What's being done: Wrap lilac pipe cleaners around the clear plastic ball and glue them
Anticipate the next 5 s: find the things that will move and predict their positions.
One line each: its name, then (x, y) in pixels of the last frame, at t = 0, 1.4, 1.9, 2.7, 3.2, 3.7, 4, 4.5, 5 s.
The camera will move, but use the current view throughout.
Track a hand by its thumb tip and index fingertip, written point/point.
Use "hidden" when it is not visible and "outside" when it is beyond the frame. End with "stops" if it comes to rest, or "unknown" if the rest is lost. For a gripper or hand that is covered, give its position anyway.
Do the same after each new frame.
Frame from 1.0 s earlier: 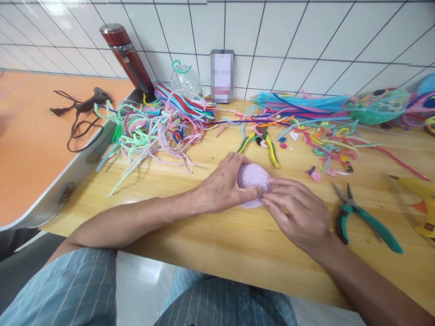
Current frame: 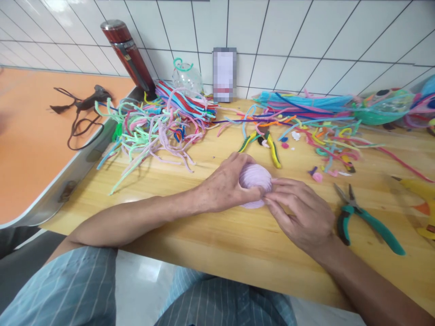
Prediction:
left hand: (263, 191)/(256, 168) (263, 189)/(256, 166) (263, 189)/(252, 165) (260, 187)/(253, 165) (258, 183)/(252, 163) stops
right hand: (268, 196)/(264, 199) (271, 195)/(265, 196) (269, 194)/(265, 196) (267, 197)/(261, 194) (267, 197)/(262, 188) (268, 198)/(262, 190) (269, 198)/(261, 190) (269, 198)/(263, 188) (270, 197)/(264, 187)

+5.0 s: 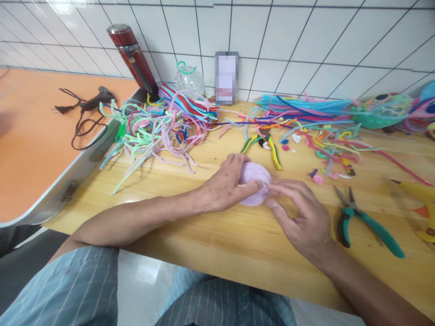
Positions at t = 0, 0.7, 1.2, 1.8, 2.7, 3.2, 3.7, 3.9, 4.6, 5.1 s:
left hand: (262, 183)/(252, 166) (261, 184)/(252, 168) (260, 184)/(251, 167) (260, 193)/(253, 171) (264, 192)/(261, 164) (263, 191)/(261, 164) (264, 191)/(261, 164) (261, 191)/(260, 163) (262, 190)/(251, 163) (261, 191)/(260, 168)
right hand: (271, 199)/(265, 188) (269, 198)/(262, 193) (267, 198)/(262, 192) (303, 178)/(299, 173) (325, 164)/(328, 155) (310, 192)/(309, 185) (269, 202)/(269, 194) (268, 204)/(267, 196) (268, 207)/(267, 195) (267, 209)/(267, 195)

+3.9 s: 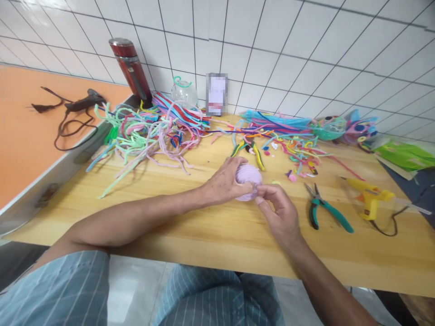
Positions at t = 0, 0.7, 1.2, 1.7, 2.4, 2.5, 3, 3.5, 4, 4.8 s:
left hand: (251, 187)/(248, 164) (252, 186)/(242, 164) (252, 186)/(249, 168) (252, 187)/(249, 169) (252, 187)/(249, 169) (253, 187)/(249, 169) (253, 186)/(247, 168) (252, 187)/(248, 171) (251, 186)/(244, 173) (251, 185)/(243, 175)

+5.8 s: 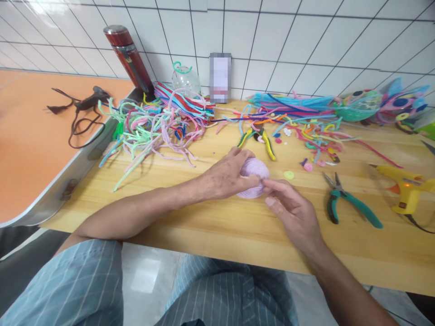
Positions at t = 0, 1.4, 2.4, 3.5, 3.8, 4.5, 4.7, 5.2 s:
green-handled needle-nose pliers: (341, 196) (341, 196) (341, 196) (341, 196) (341, 196) (341, 195) (341, 197) (347, 210)
right hand: (265, 197)/(261, 182) (268, 197)/(264, 183) (265, 199)/(261, 181) (265, 201)/(261, 183) (275, 189)/(272, 176) (323, 187)/(332, 181) (323, 204)/(345, 192) (340, 218)/(343, 196)

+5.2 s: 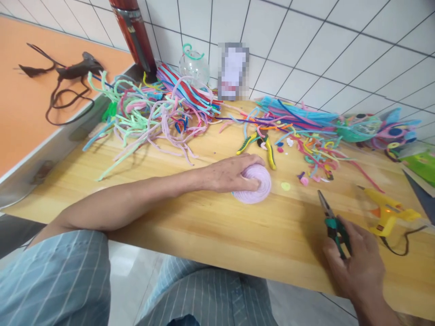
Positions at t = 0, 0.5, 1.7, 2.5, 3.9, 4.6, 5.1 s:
green-handled needle-nose pliers: (333, 226) (290, 208) (285, 206) (284, 206) (281, 204) (302, 208) (303, 206)
left hand: (258, 186)/(264, 171) (257, 183)/(263, 173) (259, 181)/(264, 173) (261, 180)/(264, 173) (261, 185)/(266, 175) (259, 185)/(263, 171) (259, 184)/(263, 157)
right hand: (325, 233)/(333, 214) (290, 215)/(288, 199) (285, 215)/(284, 196) (284, 211)/(288, 194) (282, 210)/(286, 191) (295, 210)/(299, 195) (250, 195)/(267, 168)

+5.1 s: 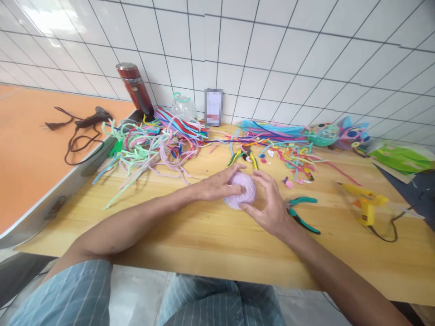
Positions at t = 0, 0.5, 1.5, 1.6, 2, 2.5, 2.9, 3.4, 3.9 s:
left hand: (245, 191)/(247, 168) (245, 193)/(247, 174) (247, 197)/(236, 176) (247, 197)/(236, 176) (248, 196)/(240, 175) stops
right hand: (241, 202)/(249, 176) (241, 203)/(245, 191) (236, 205)/(244, 191) (236, 206)/(246, 188) (233, 204)/(252, 173) (239, 206)/(245, 187) stops

